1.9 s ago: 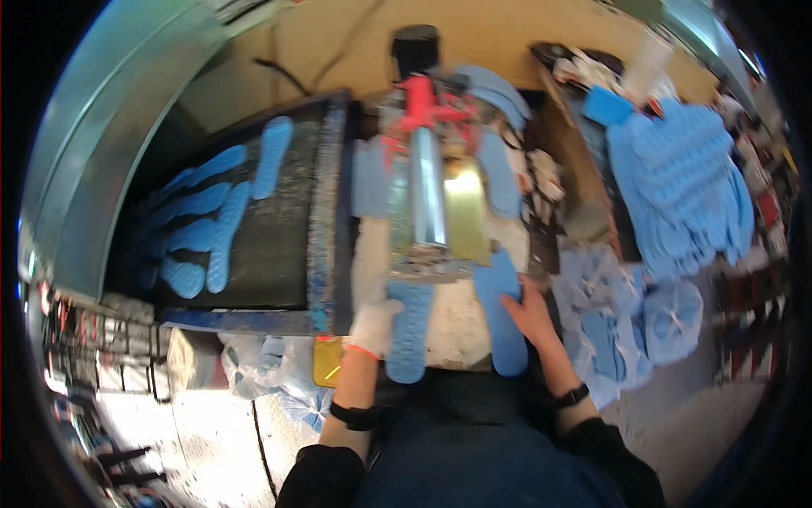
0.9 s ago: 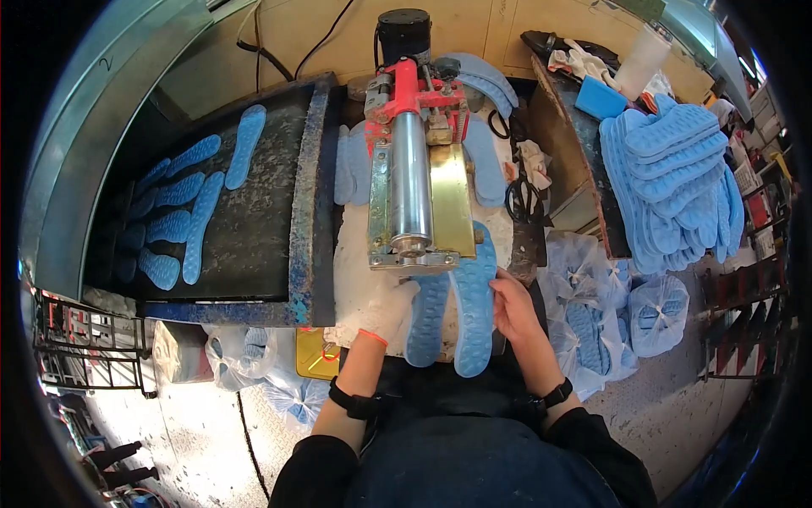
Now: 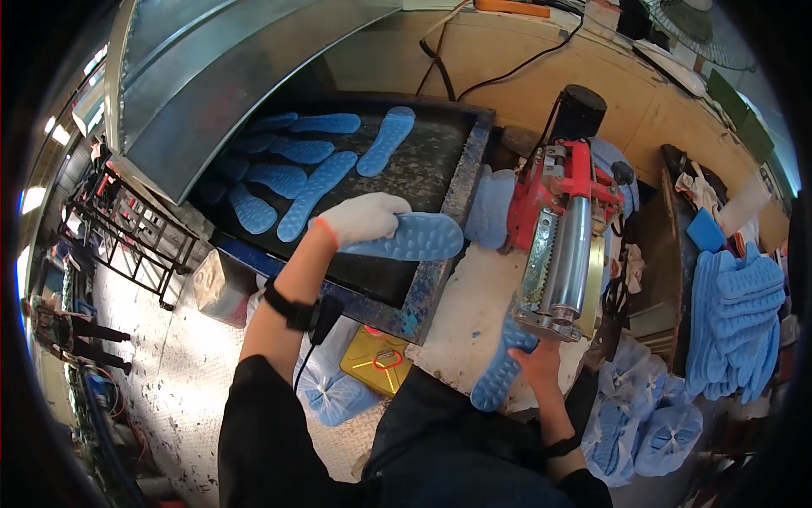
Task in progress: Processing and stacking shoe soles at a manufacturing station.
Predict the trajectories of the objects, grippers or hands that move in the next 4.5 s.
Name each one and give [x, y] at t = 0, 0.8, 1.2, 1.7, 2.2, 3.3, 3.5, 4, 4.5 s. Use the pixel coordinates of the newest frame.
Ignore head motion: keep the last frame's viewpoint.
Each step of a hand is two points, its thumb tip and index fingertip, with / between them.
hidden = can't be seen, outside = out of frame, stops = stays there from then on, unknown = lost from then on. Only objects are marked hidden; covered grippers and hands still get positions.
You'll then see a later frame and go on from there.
blue textured insole: [401, 237] [387, 214] stops
blue textured insole: [504, 359] [481, 363] [389, 276] [378, 258] [371, 248] stops
blue textured insole: hidden hidden hidden hidden hidden [478, 393] [367, 349] [329, 303] [462, 138]
blue textured insole: hidden hidden hidden hidden hidden [548, 387] [420, 352] [464, 336] [706, 368]
left hand: [387, 230]/[401, 225] [463, 411]/[460, 338] [356, 274]/[383, 253] [341, 248]/[369, 223] [547, 285]/[569, 260] [554, 488]/[565, 382] [446, 447]/[407, 323] [355, 349]/[358, 270] [437, 148]/[454, 108]
right hand: [511, 349]/[538, 324] [491, 371]/[478, 361] [468, 325]/[454, 304] [511, 383]/[503, 373] [768, 357]/[770, 359] [532, 471]/[568, 413] [444, 457]/[452, 374] [464, 367]/[468, 313] [719, 375]/[705, 340]

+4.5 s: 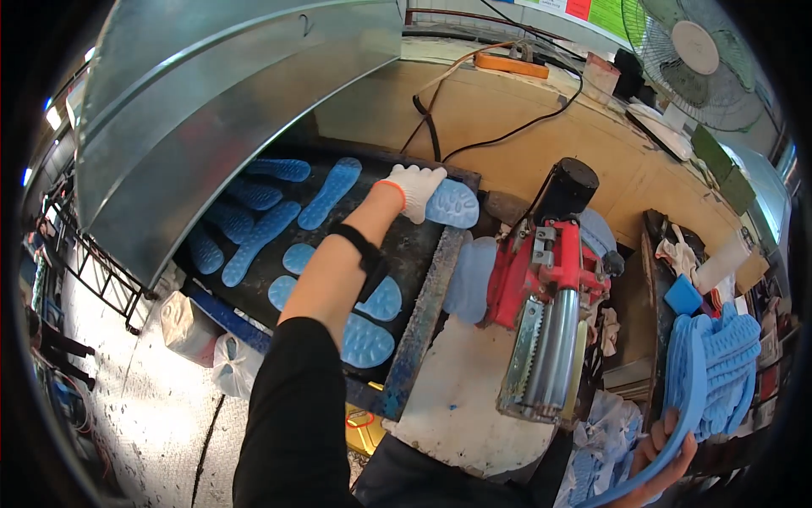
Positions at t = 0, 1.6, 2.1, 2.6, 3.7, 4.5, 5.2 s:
blue textured insole: [441, 202] [364, 186] stops
blue textured insole: [679, 428] [354, 231] [341, 213] stops
blue textured insole: hidden hidden [739, 399] hidden [373, 467] [326, 424] [393, 419]
blue textured insole: hidden hidden hidden hidden [396, 426] outside outside
left hand: [417, 215]/[437, 172] [341, 239]/[354, 219] unknown
right hand: [691, 436]/[679, 406] [636, 447]/[641, 429] [745, 403]/[750, 411] unknown

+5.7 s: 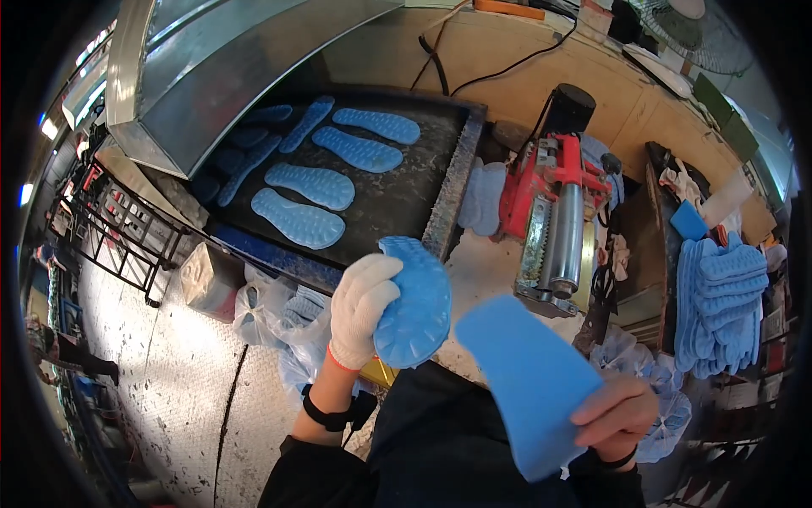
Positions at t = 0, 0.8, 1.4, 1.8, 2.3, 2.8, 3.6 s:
blue textured insole: [412, 301] [425, 199] [405, 193] [419, 172] [422, 167] [440, 157] hidden
blue textured insole: [530, 385] [467, 319] [364, 205] [387, 182] [383, 183] [390, 175] hidden
left hand: [400, 307]/[398, 288] [395, 278]/[402, 264] [327, 240]/[326, 210] [367, 194]/[359, 190] [395, 213]/[383, 196] [390, 218]/[384, 195] [567, 383]/[578, 378]
right hand: [576, 440]/[579, 436] [495, 361]/[482, 350] [382, 241]/[395, 202] [395, 210]/[410, 185] [407, 212]/[419, 182] [415, 199]/[424, 174] [586, 436]/[585, 436]

